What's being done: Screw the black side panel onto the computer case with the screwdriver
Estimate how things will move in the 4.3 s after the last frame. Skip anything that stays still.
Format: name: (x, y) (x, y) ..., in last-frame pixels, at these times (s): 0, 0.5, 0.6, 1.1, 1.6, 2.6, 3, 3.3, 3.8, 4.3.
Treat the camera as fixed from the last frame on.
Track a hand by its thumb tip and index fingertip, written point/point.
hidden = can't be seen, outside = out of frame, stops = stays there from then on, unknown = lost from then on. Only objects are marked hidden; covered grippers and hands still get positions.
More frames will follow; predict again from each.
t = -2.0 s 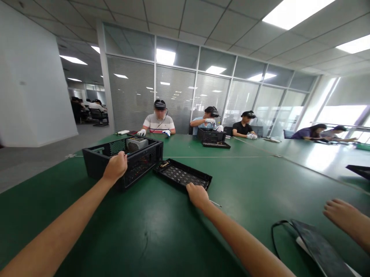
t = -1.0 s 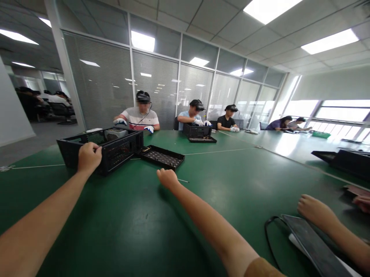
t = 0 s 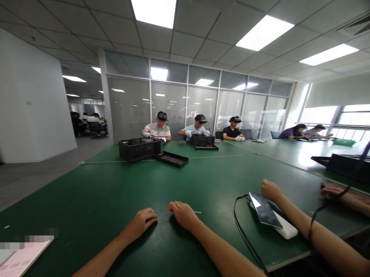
orange-handled screwdriver: (184, 210) (177, 207) stops
left hand: (157, 217)/(158, 220) (159, 212)/(163, 214) stops
right hand: (174, 211)/(171, 208) (166, 212)/(167, 211) stops

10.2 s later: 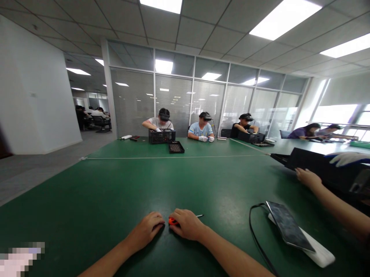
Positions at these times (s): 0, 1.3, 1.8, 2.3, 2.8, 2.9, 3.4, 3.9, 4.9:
left hand: (162, 225)/(166, 226) (162, 226)/(166, 227) (162, 225)/(166, 227) (162, 226)/(166, 227) (162, 226)/(167, 226) (162, 226)/(166, 226) (162, 226)/(166, 225) (162, 226)/(168, 217) (162, 226)/(166, 225)

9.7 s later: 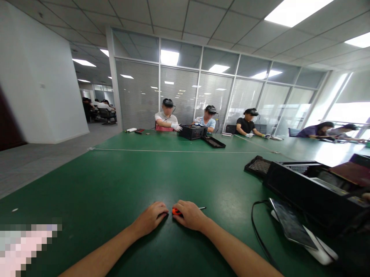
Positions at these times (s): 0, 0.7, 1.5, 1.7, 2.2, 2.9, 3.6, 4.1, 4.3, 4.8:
orange-handled screwdriver: (188, 210) (188, 210) (183, 225) (177, 258) outside (295, 215) (194, 162) (196, 168) (197, 171) (201, 211)
black open computer case: (315, 192) (315, 192) (315, 192) (315, 192) (200, 177) (183, 185) (141, 181) (142, 179) (137, 183) (121, 182)
black perforated case panel: (258, 167) (258, 167) (258, 167) (258, 167) (258, 167) (258, 167) (258, 167) (202, 166) (186, 166) (198, 199)
left hand: (166, 214)/(170, 215) (165, 215)/(170, 215) (165, 206)/(168, 206) (178, 191)/(180, 193) (205, 171)/(205, 171) (174, 172)/(171, 174) (107, 154)/(104, 159) (133, 195)/(129, 201) (112, 198)/(108, 201) (78, 167)/(81, 169)
right hand: (175, 217)/(174, 211) (175, 218)/(174, 211) (168, 240)/(167, 230) (172, 238)/(173, 231) (238, 172)/(231, 173) (277, 210)/(269, 197) (187, 161)/(185, 158) unknown

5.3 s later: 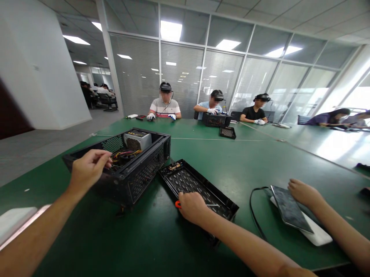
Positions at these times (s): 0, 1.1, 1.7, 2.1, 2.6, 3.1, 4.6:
orange-handled screwdriver: (196, 205) (193, 210) (194, 211) (194, 195) (187, 148) stops
black perforated case panel: (198, 196) (196, 196) (197, 197) (205, 192) (200, 185) (197, 181) (197, 181)
left hand: (110, 156)/(109, 156) (128, 162)/(130, 161) (125, 168)/(128, 162) (175, 160)/(174, 162) (177, 163)/(179, 165) stops
right hand: (181, 206)/(183, 202) (177, 212)/(177, 203) (177, 217)/(178, 205) (187, 197)/(185, 190) (186, 142)/(187, 144) (182, 143)/(184, 146) (186, 144)/(187, 147)

